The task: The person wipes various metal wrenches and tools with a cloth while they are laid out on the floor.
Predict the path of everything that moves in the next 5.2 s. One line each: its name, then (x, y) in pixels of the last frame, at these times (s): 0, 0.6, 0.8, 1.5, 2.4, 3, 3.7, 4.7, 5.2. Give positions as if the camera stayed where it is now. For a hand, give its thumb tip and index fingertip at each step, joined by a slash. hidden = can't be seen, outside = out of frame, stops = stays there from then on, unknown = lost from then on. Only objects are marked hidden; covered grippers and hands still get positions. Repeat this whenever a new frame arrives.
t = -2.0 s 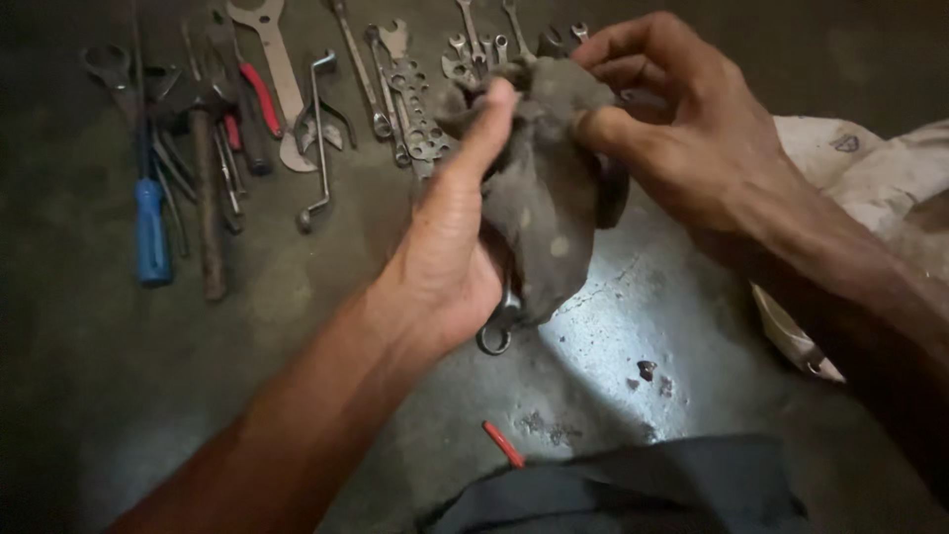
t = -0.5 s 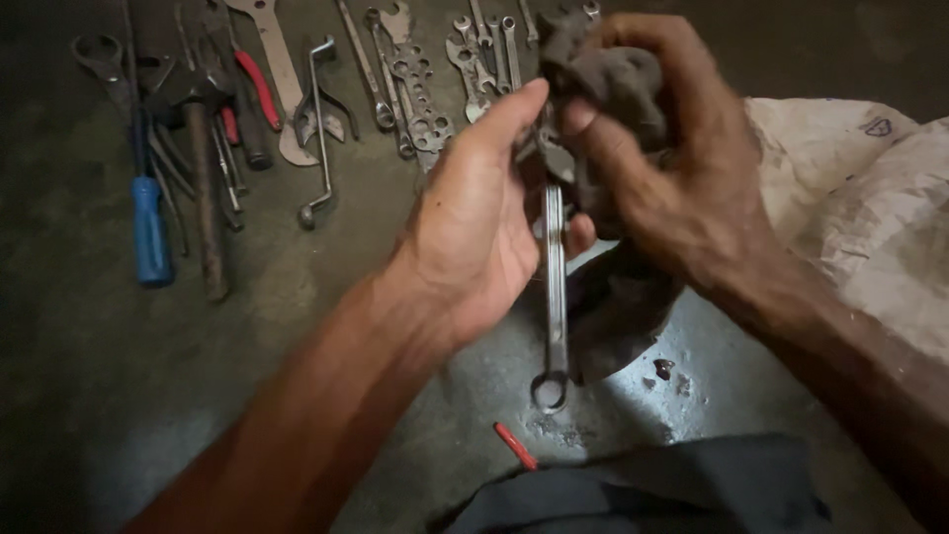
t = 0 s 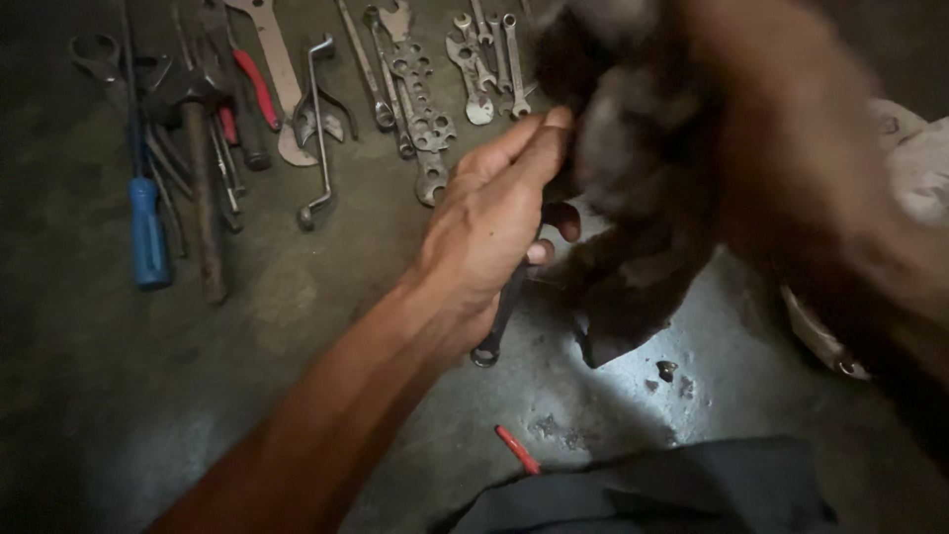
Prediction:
grey cloth rag: (638, 178) (617, 205) (623, 188) (644, 210) (652, 179) (664, 205) (653, 169) (546, 158) (630, 87)
long combination wrench: (516, 274) hidden hidden hidden (547, 152) (687, 237) (543, 317) (578, 287) (568, 230)
left hand: (563, 114)/(604, 140) (571, 139)/(584, 154) (571, 141)/(587, 163) (585, 149)/(602, 124) (565, 166)/(600, 134) (641, 216)/(728, 219) (630, 203)/(596, 141) (550, 130)/(562, 110) (541, 109)/(565, 72)
right hand: (707, 5)/(613, 80) (585, 90)/(584, 40) (631, 103)/(608, 38) (651, 93)/(657, 42) outside/(717, 2) (685, 92)/(677, 97) (638, 46)/(644, 52) (538, 161)/(595, 34) (594, 101)/outside

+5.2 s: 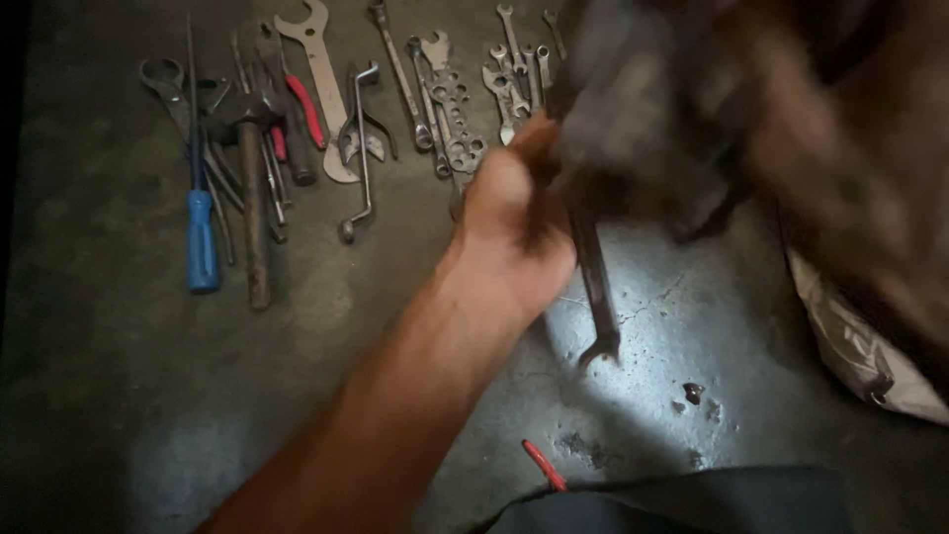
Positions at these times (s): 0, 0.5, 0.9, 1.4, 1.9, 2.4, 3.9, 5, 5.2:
grey cloth rag: (645, 111) (640, 107) (558, 171) (682, 97) (635, 77) (660, 250) (680, 276) stops
long combination wrench: (586, 245) (618, 256) (610, 315) (579, 216) (601, 226) (565, 196) (488, 79) (470, 76) (469, 71)
left hand: (561, 131)/(584, 96) (559, 132)/(600, 133) (574, 134)/(612, 122) (561, 123)/(617, 108) (616, 151)/(660, 106) (578, 139)/(607, 93) (476, 81)/(478, 41) (469, 130)/(470, 83) (464, 133)/(463, 88)
right hand: (611, 124)/(634, 18) (640, 97)/(684, 17) (570, 233)/(600, 136) (689, 89)/outside (648, 87)/(687, 2) (680, 233)/(685, 194) (482, 90)/(502, 70) (493, 145)/(479, 99) (486, 137)/(483, 94)

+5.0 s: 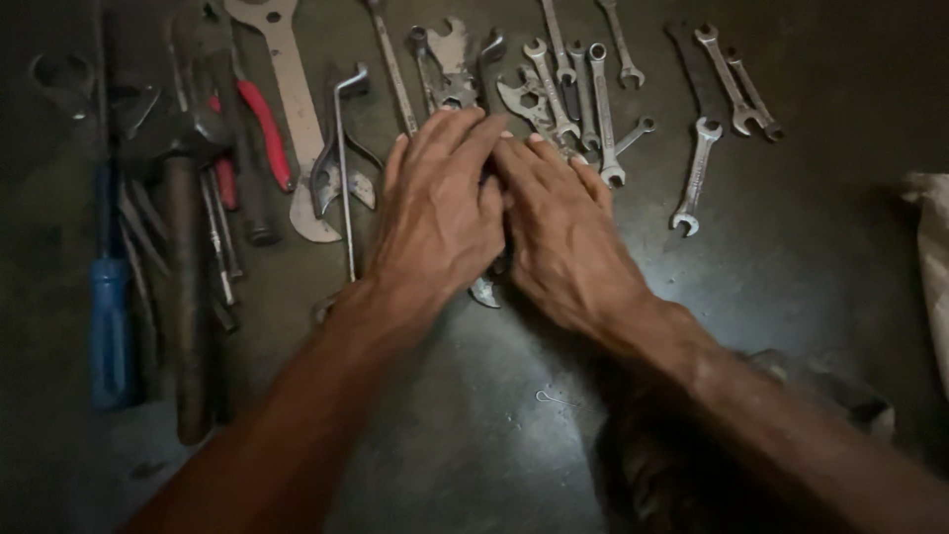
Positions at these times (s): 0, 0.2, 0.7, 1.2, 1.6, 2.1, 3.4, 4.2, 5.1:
long combination wrench: (494, 111) (495, 104) (512, 92) (516, 74) (532, 108) stops
flat double open-ended spanner with hex hole: (460, 96) (460, 96) (460, 96) (460, 96) (460, 96) (460, 96) (460, 96) (460, 96) (468, 129)
flat multi-hole spanner: hidden hidden (483, 144) (488, 159) (476, 147) (471, 157) (470, 171) (469, 163) (473, 158)
left hand: (488, 181)/(492, 113) (481, 186)/(482, 120) (465, 203)/(469, 112) (478, 193)/(481, 92) (463, 187)/(440, 72) (480, 215)/(434, 80) (453, 217)/(424, 135) (446, 223)/(422, 159) (466, 230)/(470, 188)
right hand: (522, 205)/(503, 137) (514, 202)/(512, 136) (497, 206)/(509, 148) (514, 196)/(512, 134) (508, 222)/(513, 143) (504, 243)/(503, 171) (468, 302)/(494, 214) (479, 262)/(487, 234) (529, 253)/(528, 220)

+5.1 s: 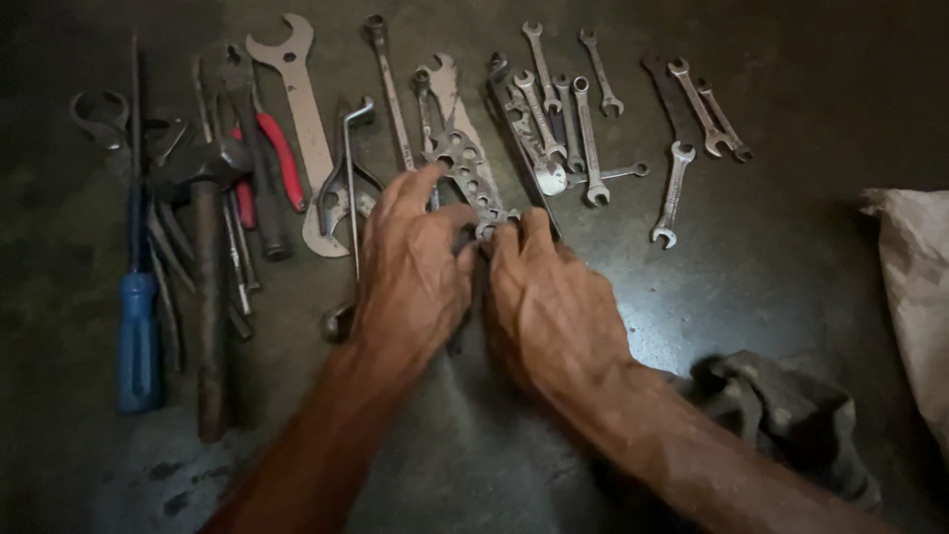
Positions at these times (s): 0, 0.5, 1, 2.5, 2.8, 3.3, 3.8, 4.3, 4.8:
long combination wrench: (522, 151) (516, 130) (504, 115) (515, 146) (515, 146) (515, 146) (515, 146) (515, 146) (496, 119)
flat double open-ended spanner with hex hole: (467, 156) (460, 124) (459, 126) (476, 169) (471, 179) (470, 203) (465, 185) (417, 150) (358, 122)
flat multi-hole spanner: (472, 181) (468, 158) (487, 155) (503, 161) (500, 167) (513, 184) stops
slim ring spanner: (429, 141) (427, 125) (426, 128) (421, 137) (419, 138) (418, 155) (442, 177) stops
left hand: (467, 246)/(470, 208) (442, 238)/(448, 169) (469, 231)/(457, 167) (446, 248)/(447, 182) (451, 248)/(445, 186) (445, 247)/(437, 195) (443, 212)/(398, 148) (462, 171)/(447, 158) (398, 144)/(391, 127)
right hand: (524, 266)/(523, 237) (482, 234)/(475, 162) (483, 211)/(485, 172) (532, 243)/(523, 206) (526, 277)/(517, 220) (509, 273)/(523, 263) (481, 278)/(487, 271) (452, 287)/(456, 254) (489, 148)/(499, 112)

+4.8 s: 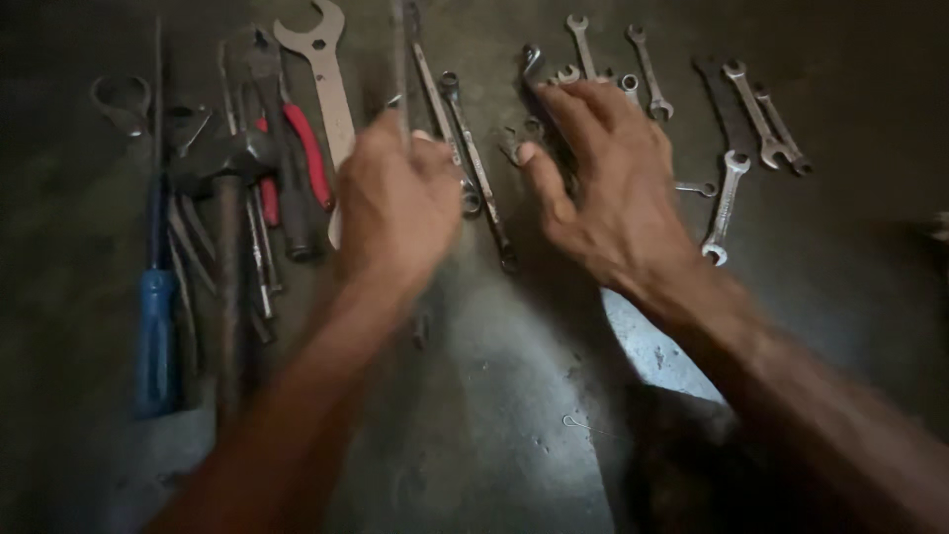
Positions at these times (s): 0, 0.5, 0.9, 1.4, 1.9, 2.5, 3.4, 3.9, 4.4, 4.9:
grey cloth rag: (741, 460) (741, 460) (741, 460) (741, 460) (741, 460) outside outside (794, 490) (794, 365) (925, 321)
long combination wrench: (546, 126) (529, 120) (540, 137) (533, 137) (553, 195) stops
flat double open-ended spanner with hex hole: (400, 126) (465, 154) (439, 176) (439, 183) (540, 339) (603, 454) (627, 467) (646, 530) outside outside
flat multi-hole spanner: (526, 151) (514, 159) (529, 174) (524, 181) (534, 211) stops
small open-ended spanner: (584, 53) (584, 53) (590, 75) (592, 84) (574, 108) stops
left hand: (438, 148)/(430, 129) (466, 195)/(447, 145) (440, 206)/(424, 157) (443, 197)/(428, 146) (554, 319)/(574, 284) (610, 462)/(637, 395) (635, 492)/(646, 386) (648, 517)/(666, 396) outside/(800, 454) outside/(796, 399)
right hand: (536, 156)/(545, 117) (499, 198)/(529, 135) (528, 200)/(566, 133) (510, 215)/(543, 137) (627, 365)/(635, 300) outside/(677, 422) (792, 522)/(775, 464) (875, 528)/(882, 460) (789, 466)/(830, 392) (931, 403)/outside

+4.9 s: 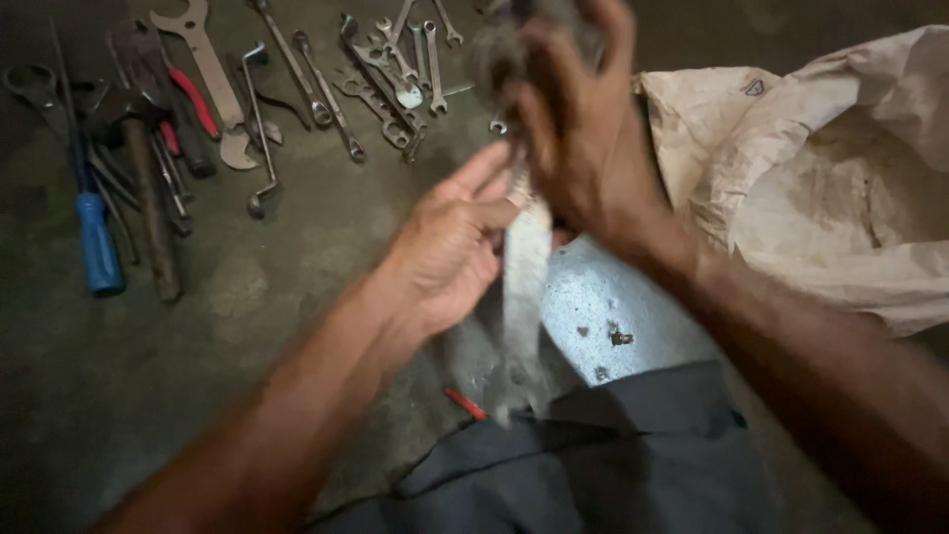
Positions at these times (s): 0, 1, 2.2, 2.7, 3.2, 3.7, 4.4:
grey cloth rag: (534, 67) (510, 103) (447, 144) (489, 167) (546, 197) (551, 197) (509, 177)
flat double open-ended spanner with hex hole: (526, 245) (528, 245) (482, 213) (489, 215) (505, 205) (510, 219) (494, 237)
left hand: (521, 211)/(509, 151) (521, 204)/(516, 150) (441, 111)/(485, 119) (454, 111)/(498, 95) (466, 109)/(536, 117) (500, 140)/(532, 127) (474, 118)/(534, 123)
right hand: (515, 89)/(520, 45) (518, 94)/(512, 58) (472, 167)/(468, 115) (483, 149)/(486, 97) (523, 44)/(526, 20) (532, 31)/(525, 28) (497, 71)/(498, 29)

